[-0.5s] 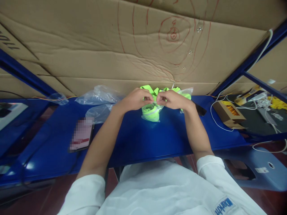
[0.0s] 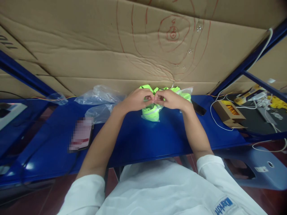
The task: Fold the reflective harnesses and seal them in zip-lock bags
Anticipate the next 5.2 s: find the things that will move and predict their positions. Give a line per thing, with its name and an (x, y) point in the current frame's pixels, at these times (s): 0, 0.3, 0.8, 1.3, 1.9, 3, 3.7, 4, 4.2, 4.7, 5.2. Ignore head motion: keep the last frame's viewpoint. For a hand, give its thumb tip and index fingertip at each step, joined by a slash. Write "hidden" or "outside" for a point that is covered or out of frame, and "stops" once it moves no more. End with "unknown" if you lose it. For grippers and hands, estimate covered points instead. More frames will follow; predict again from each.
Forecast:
left hand: (153, 102)/(153, 102) (154, 101)/(153, 101) (142, 100)/(141, 99) (141, 100)/(139, 101) (141, 101)/(141, 102) (143, 101)/(142, 102) (142, 102)/(142, 102) (141, 102)/(142, 103) (142, 102)/(142, 102) (144, 102)/(143, 101) (143, 96)/(144, 97)
right hand: (155, 103)/(157, 103) (155, 101)/(156, 102) (164, 103)/(162, 102) (166, 105)/(164, 103) (171, 91)/(170, 86) (169, 92)/(171, 87) (164, 93)/(171, 85) (167, 92)/(170, 86) (169, 91)/(172, 87) (165, 91)/(165, 91) (161, 98)/(161, 95)

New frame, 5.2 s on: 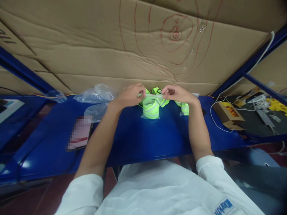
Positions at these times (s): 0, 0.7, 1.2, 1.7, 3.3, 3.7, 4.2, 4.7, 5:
zip-lock bag with folded neon harness: (151, 107) (152, 108) (152, 108) (152, 108) (144, 100) (126, 89) (163, 83) (209, 96) (195, 101)
left hand: (144, 96)/(144, 96) (149, 96)/(150, 97) (151, 96)/(151, 96) (152, 98)/(152, 97) (140, 89)/(138, 90) (124, 73)/(120, 74) (139, 79)/(137, 71) (137, 82)/(139, 85) (140, 88)/(142, 90)
right hand: (163, 98)/(162, 95) (156, 98)/(158, 100) (156, 98)/(156, 98) (156, 98)/(156, 99) (159, 99)/(156, 93) (157, 108)/(154, 101) (166, 89)/(164, 76) (213, 92)/(215, 92) (203, 96)/(206, 95)

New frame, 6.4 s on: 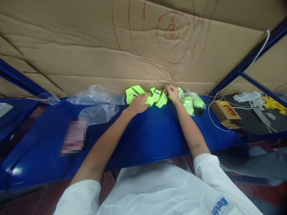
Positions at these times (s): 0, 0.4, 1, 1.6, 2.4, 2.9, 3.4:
neon reflective strap harness: (137, 96) (138, 97) (137, 97) (135, 101) (145, 93) (142, 87) (145, 87)
neon reflective harness with label: (158, 97) (158, 97) (158, 97) (158, 100) (162, 106) (161, 109) (161, 109)
left hand: (147, 103)/(150, 96) (151, 110)/(154, 98) (150, 108)/(152, 102) (145, 99)/(144, 93) (140, 91)/(140, 81) unknown
right hand: (165, 84)/(165, 92) (165, 85)/(164, 91) (162, 88)/(164, 94) (154, 96)/(155, 92) (153, 101)/(153, 88) (150, 101)/(141, 83) (148, 93)/(148, 88)

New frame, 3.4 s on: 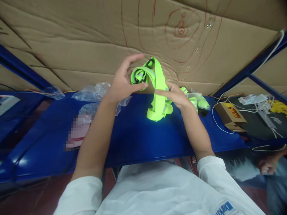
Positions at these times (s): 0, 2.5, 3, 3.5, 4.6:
neon reflective strap harness: (152, 85) (154, 105) (156, 98) (161, 96) (150, 108)
right hand: (154, 92)/(154, 87) (162, 109)/(161, 101) (163, 95)/(161, 89) (167, 84)/(165, 80) (149, 106)/(144, 102)

